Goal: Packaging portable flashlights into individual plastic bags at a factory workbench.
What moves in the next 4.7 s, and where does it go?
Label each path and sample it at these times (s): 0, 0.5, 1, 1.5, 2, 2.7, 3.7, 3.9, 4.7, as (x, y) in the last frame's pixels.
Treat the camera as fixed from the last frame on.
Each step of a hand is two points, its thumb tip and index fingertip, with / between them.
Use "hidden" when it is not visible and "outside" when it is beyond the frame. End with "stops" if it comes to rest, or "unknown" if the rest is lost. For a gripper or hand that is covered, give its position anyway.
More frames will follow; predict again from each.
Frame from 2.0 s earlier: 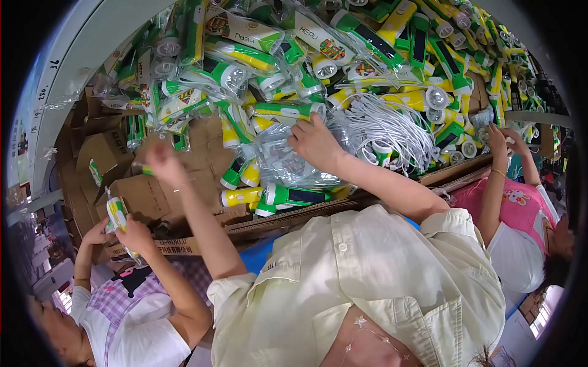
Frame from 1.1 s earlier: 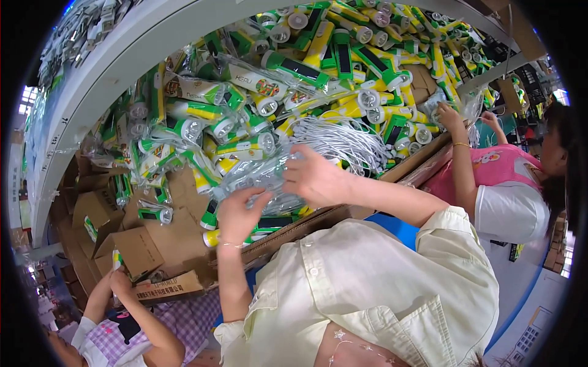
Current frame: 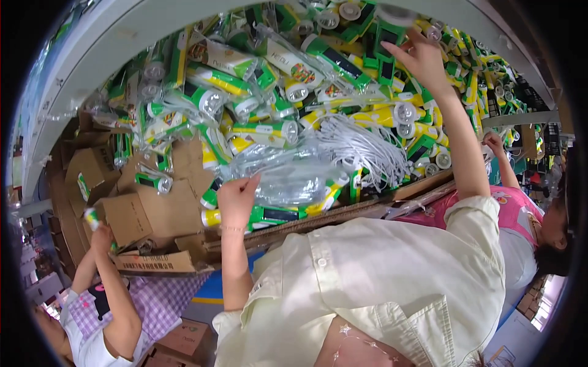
green and yellow flashlight: (390, 39) (290, 181) (303, 174) (307, 172) (307, 172) (293, 175) (284, 181) (288, 180) (286, 185)
clear plastic bag: (285, 179) (289, 191) (298, 175) (302, 173) (303, 173) (289, 176) (285, 184) (288, 183) (283, 186)
short white USB cable: hidden hidden hidden (332, 121) (431, 81) (299, 157) (293, 175) (185, 155) (278, 162)
left hand: (258, 178)/(251, 188) (258, 181)/(260, 175) (264, 174)/(263, 177) (266, 173)/(265, 181) (270, 170)/(269, 181) (271, 170)/(271, 175) (271, 169)/(272, 176) (272, 171)/(274, 176) (276, 175)/(277, 170)
right hand: (390, 57)/(392, 40) (310, 179)/(296, 163) (314, 145)/(307, 135) (336, 117)/(334, 118) (464, 61)/(461, 47) (312, 164)/(311, 163) (312, 183)/(304, 182) (246, 166)/(232, 158) (312, 160)/(314, 156)

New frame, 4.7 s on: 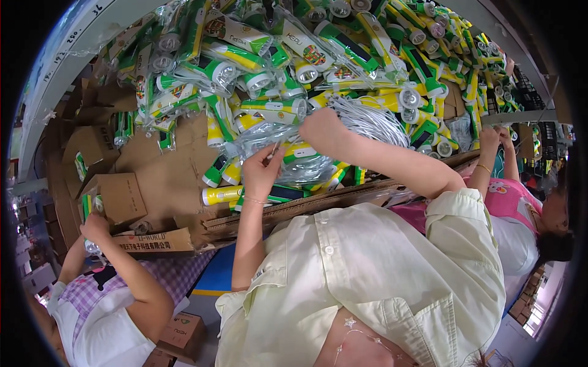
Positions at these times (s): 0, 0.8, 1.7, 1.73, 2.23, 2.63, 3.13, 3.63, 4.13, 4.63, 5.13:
green and yellow flashlight: (298, 151) (273, 146) (154, 153) (154, 153) (154, 153) (154, 153) (154, 153) hidden hidden hidden hidden
clear plastic bag: (294, 152) (267, 146) (152, 153) (152, 153) (152, 153) (152, 153) (152, 153) hidden hidden hidden hidden
green and yellow flashlight: (390, 100) (390, 100) (390, 100) (390, 100) (390, 100) (390, 100) (389, 100) (369, 93) (270, 153) (305, 162) (321, 148)
clear plastic bag: hidden hidden (287, 160) (287, 160) (289, 158) (286, 145) (286, 159) (293, 156) (286, 170) (294, 142) (313, 145)
left hand: (281, 152)/(282, 148) (237, 160)/(237, 162) (269, 146)/(270, 134) (270, 147)/(270, 136) (281, 161)/(277, 157) (284, 166)/(279, 161) (246, 160)/(241, 168) (262, 155)/(259, 163) (250, 164)/(255, 169) (259, 173)/(256, 168) (272, 161)/(270, 155)
right hand: (317, 140)/(319, 136) (304, 127)/(305, 123) (285, 141)/(282, 138) (285, 141)/(281, 139) (315, 157)/(301, 151) (324, 170)/(316, 162) (409, 111)/(415, 93) (375, 111)/(377, 85) (283, 161)/(268, 140) (295, 172)/(290, 162) (299, 163)/(294, 150)

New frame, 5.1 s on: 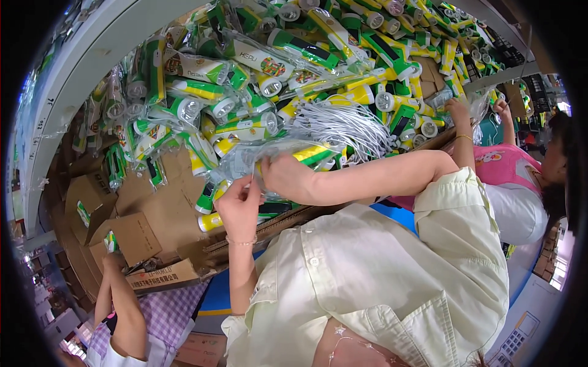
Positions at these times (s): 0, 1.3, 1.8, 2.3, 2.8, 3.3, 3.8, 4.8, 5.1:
green and yellow flashlight: (299, 158) (267, 176) (272, 171) (269, 178) (265, 182) (169, 204) (152, 205) stops
clear plastic bag: (289, 158) (264, 177) (269, 174) (265, 179) (261, 183) (166, 205) (152, 206) stops
short white USB cable: hidden (238, 187) (248, 168) (248, 173) hidden hidden hidden hidden hidden
left hand: (251, 182)/(249, 177) (242, 177)/(244, 178) (245, 186)/(246, 177) (243, 184)/(245, 177) (237, 186)/(236, 186) (127, 219)/(128, 222) (170, 176)/(161, 165) (253, 192)/(248, 187) (242, 187)/(238, 185)
right hand: (279, 178)/(271, 167) (268, 166)/(269, 168) (275, 155)/(272, 151) (263, 162)/(252, 145) (252, 175)/(253, 170) (265, 153)/(269, 142) (268, 147)/(267, 146) (303, 183)/(290, 180) (324, 175)/(315, 171)

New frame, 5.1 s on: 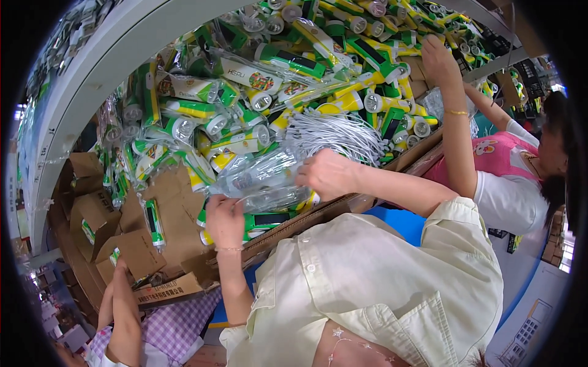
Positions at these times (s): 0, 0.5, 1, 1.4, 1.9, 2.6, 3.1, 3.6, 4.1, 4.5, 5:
green and yellow flashlight: (377, 78) (377, 81) (357, 76) (308, 112) (252, 190) (264, 168) (259, 182) (261, 180) (258, 182) (246, 196) (249, 187)
clear plastic bag: (262, 183) (269, 192) (269, 183) (271, 178) (269, 193) (263, 169) (259, 182) (263, 178) (262, 178) (253, 190) (255, 182)
short white USB cable: hidden hidden hidden hidden hidden hidden hidden (325, 120) (289, 93) (226, 206) (244, 175)
left hand: (240, 201)/(236, 199) (231, 200)/(228, 201) (237, 195)/(237, 205) (241, 191)/(239, 202) (240, 190)/(236, 194) (229, 194)/(228, 186) (231, 199)/(234, 201) (238, 196)/(241, 198) (239, 193)/(242, 195) (237, 195)/(243, 196) (236, 199)/(238, 196)
right hand: (318, 185)/(309, 181) (363, 88)/(357, 77) (367, 74)/(355, 64) (301, 115)/(297, 99) (274, 191)/(249, 177) (271, 178)/(257, 167) (315, 127)/(318, 120) (330, 124)/(335, 118) (318, 100)/(314, 93) (248, 189)/(243, 187) (271, 167)/(266, 161)

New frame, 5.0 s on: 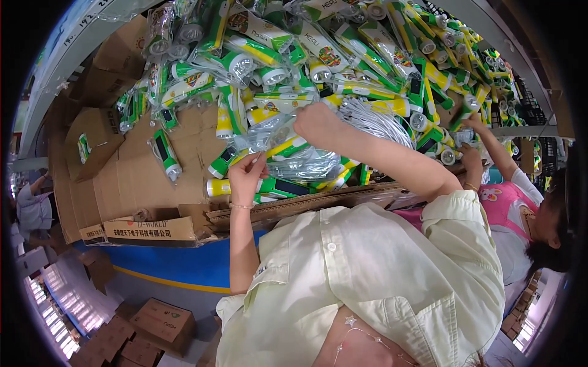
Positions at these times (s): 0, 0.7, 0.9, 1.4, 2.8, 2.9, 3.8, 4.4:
green and yellow flashlight: (287, 147) (288, 146) (285, 147) (290, 147) (277, 154) (273, 155) (168, 170) hidden
clear plastic bag: (284, 148) (285, 146) (283, 147) (287, 148) (274, 155) (270, 155) (165, 169) hidden
bagged green and yellow flashlight: (255, 50) (255, 50) (255, 50) (255, 50) (255, 50) (255, 50) (255, 50) (250, 70)
left hand: (263, 156)/(264, 155) (264, 163)/(263, 156) (262, 164)/(262, 156) (265, 164)/(265, 156) (259, 162)/(258, 156) (254, 158)/(254, 155) (130, 168)/(128, 171) (260, 51)/(255, 46)
right hand: (309, 138)/(306, 130) (326, 147)/(326, 142) (316, 144)/(319, 140) (326, 150)/(330, 141) (269, 147)/(268, 141) (260, 150)/(260, 141) (349, 78)/(364, 51) (381, 72)/(390, 45)

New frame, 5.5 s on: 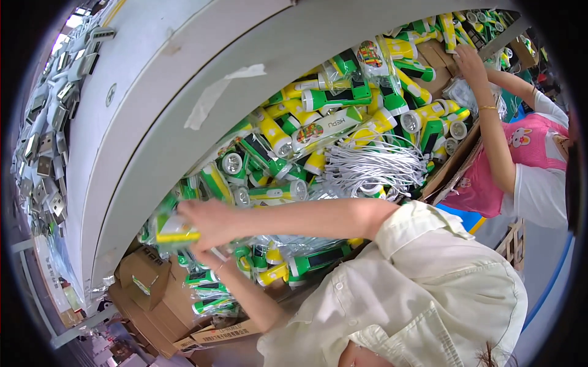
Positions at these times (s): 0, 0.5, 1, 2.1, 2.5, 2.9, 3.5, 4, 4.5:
bagged green flashlight with solar panel: (184, 228) (245, 172) (245, 172) (245, 172) (245, 172) (245, 172) (255, 211) (239, 219) (242, 226)
left hand: (194, 234)/(196, 222) (221, 194)/(202, 186) (313, 156)/(302, 135) (224, 249)/(196, 260) (187, 148)/(156, 153) (172, 160)/(162, 159) (189, 243)/(170, 245) (273, 224)/(269, 209) (286, 232)/(288, 219)
right hand: (203, 246)/(188, 212) (310, 65)/(334, 39) (321, 57)/(337, 38) (216, 30)/(229, 33) (205, 149)/(183, 112) (193, 188)/(180, 135) (259, 238)/(245, 228) (332, 222)/(317, 208) (313, 203)/(309, 186)

